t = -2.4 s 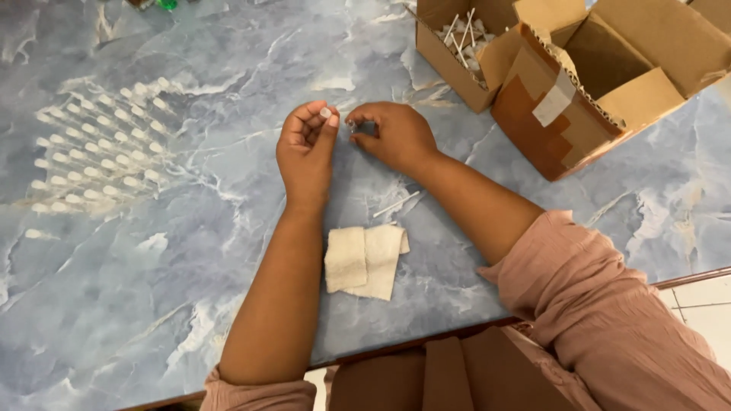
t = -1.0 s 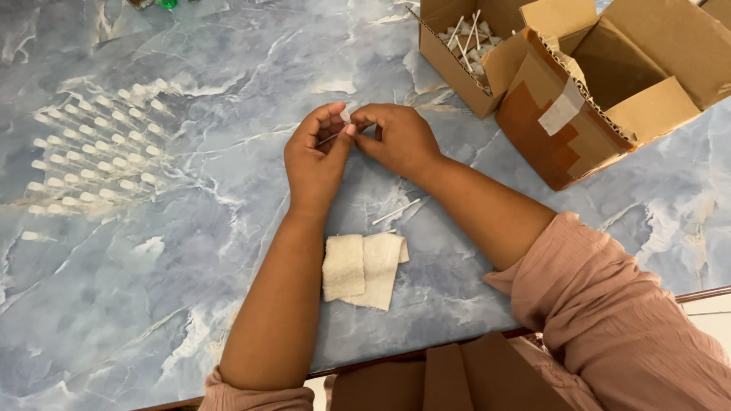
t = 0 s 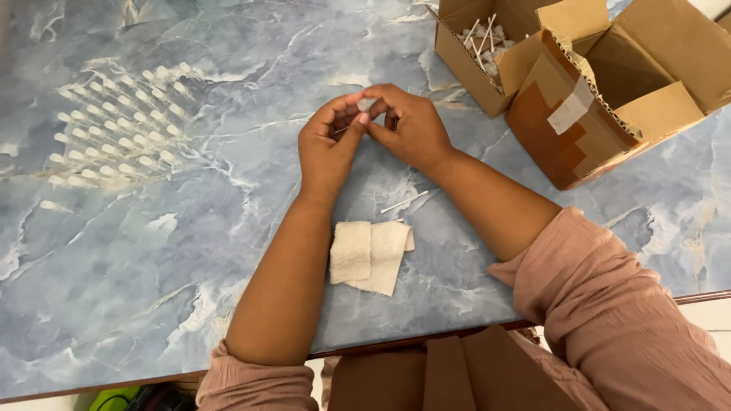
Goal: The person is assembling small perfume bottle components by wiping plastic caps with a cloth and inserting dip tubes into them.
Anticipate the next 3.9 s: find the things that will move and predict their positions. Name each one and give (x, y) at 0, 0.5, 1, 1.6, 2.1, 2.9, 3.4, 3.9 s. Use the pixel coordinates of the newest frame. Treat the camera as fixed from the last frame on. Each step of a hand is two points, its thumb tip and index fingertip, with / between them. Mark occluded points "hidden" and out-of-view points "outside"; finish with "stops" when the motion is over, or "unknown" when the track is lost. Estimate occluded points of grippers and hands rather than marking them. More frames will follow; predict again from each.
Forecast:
small clear glass vial: (367, 118) (364, 118) (369, 120) (360, 112) (361, 109) (347, 116) (128, 168) (93, 215)
translucent white plastic cap: (365, 104) (360, 104) (362, 105) (358, 92) (363, 92) (338, 104) (108, 161) (77, 208)
left hand: (364, 116)/(359, 98) (361, 115)/(351, 92) (362, 116)/(353, 96) (345, 108)/(348, 89) (347, 108)/(354, 93) (343, 122)/(340, 108) (122, 177)/(108, 167) (84, 224)/(80, 215)
right hand: (366, 124)/(361, 95) (361, 139)/(352, 93) (365, 133)/(354, 92) (360, 129)/(360, 83) (360, 121)/(360, 82) (343, 125)/(333, 90) (139, 177)/(90, 144) (111, 223)/(64, 195)

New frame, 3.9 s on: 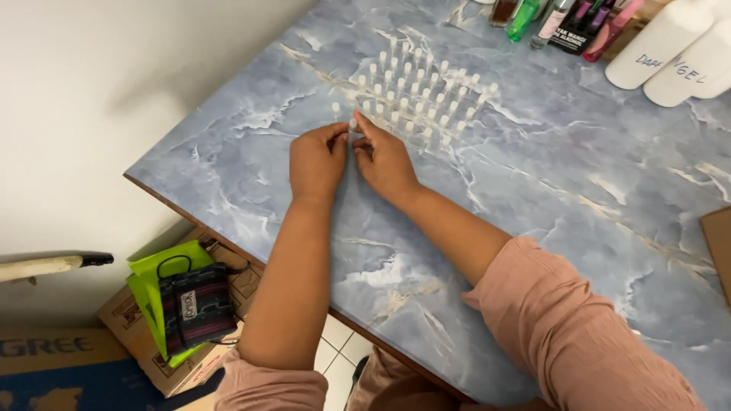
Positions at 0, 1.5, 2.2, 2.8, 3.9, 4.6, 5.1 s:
left hand: (346, 136)/(349, 127) (342, 140)/(341, 130) (328, 130)/(333, 130) (624, 239)/(648, 220) (636, 250)/(654, 229) (633, 251)/(652, 229) outside
right hand: (360, 149)/(357, 107) (359, 152)/(361, 115) (394, 190)/(386, 167) (623, 245)/(623, 234) (613, 249)/(614, 241) (615, 250)/(617, 243) outside

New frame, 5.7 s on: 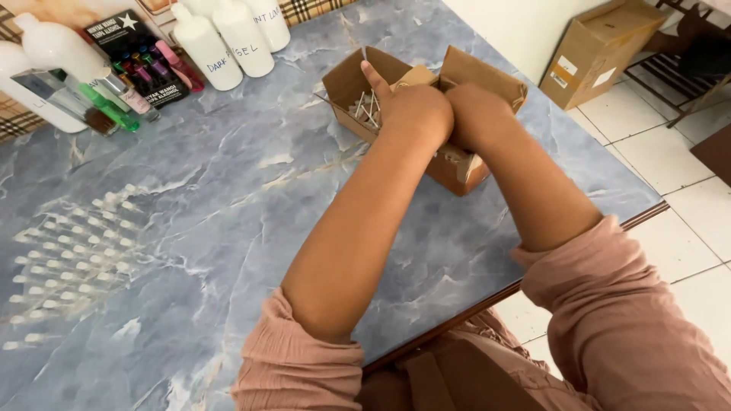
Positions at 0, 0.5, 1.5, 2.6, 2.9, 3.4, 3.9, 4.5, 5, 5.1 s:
small clear glass vial: hidden hidden hidden (298, 206) (296, 207) (295, 204) (278, 206) (280, 204) (288, 196) (289, 198)
cream wiping cloth: (332, 306) (332, 306) (332, 306) (332, 306) (332, 306) (332, 306) (332, 306) (325, 307) (320, 186) (318, 189)
left hand: (428, 131)/(427, 143) (434, 133)/(427, 109) (356, 108)/(373, 117) (298, 215)/(293, 201) (297, 215)/(292, 195) (295, 213)/(289, 193) (282, 208)/(276, 188) (286, 208)/(279, 192) (294, 204)/(284, 189) (295, 205)/(286, 190)
right hand: (449, 125)/(450, 135) (454, 124)/(451, 136) (373, 109)/(346, 80) (303, 210)/(292, 196) (302, 208)/(299, 201) (301, 204)/(295, 198) (287, 231)/(278, 221) (299, 313)/(287, 307) (309, 176)/(309, 153) (308, 178)/(307, 156)

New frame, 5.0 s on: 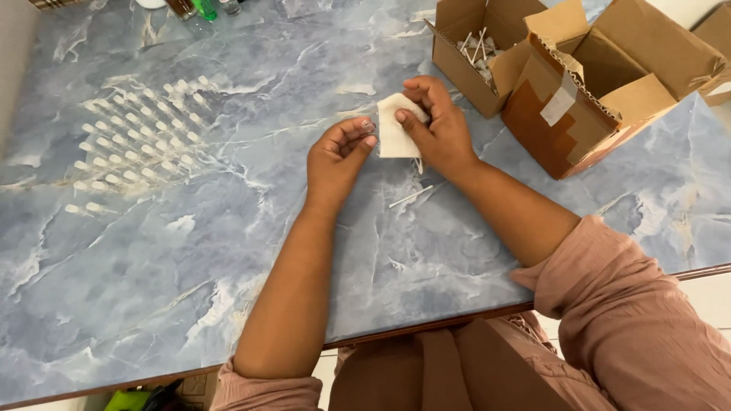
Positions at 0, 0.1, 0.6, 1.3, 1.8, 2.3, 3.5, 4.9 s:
cream wiping cloth: (399, 128) (396, 131) (394, 155) (398, 140) (390, 154) (391, 154) (396, 163) (398, 164)
left hand: (374, 139)/(367, 120) (375, 141)/(369, 122) (380, 143)/(374, 124) (387, 145)/(380, 127) (377, 140)/(370, 124) (382, 141)/(372, 125) stops
right hand: (401, 112)/(409, 85) (398, 114)/(405, 88) (387, 124)/(383, 117) (387, 122)/(390, 108) (385, 128)/(379, 114) (384, 126)/(381, 123) (386, 124)/(379, 125) (384, 128)/(386, 122)

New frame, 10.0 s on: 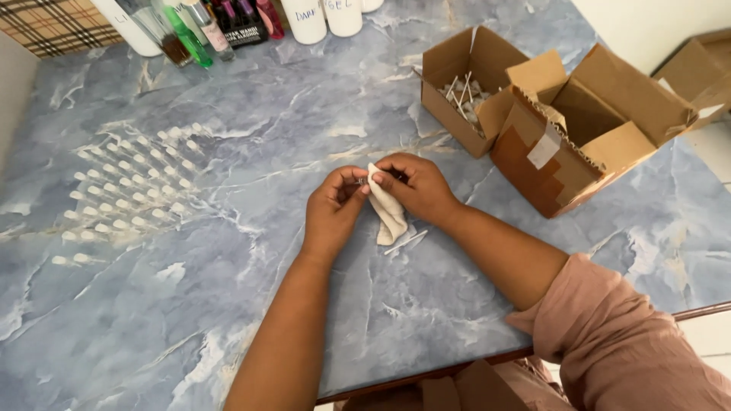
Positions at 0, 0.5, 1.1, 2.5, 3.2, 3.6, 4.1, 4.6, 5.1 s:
cream wiping cloth: (387, 207) (386, 207) (390, 203) (379, 238) stops
white cotton swab: (405, 243) (405, 243) (405, 243) (405, 243) (405, 243) (405, 243) (414, 257) (382, 176) (379, 183)
right hand: (374, 175)/(373, 171) (376, 175)/(371, 171) (381, 172)/(378, 167) (381, 204)/(380, 203) (427, 250)/(435, 252) (424, 261)/(424, 248) (437, 252)/(440, 255) (405, 170)/(400, 173) (402, 174)/(390, 176)

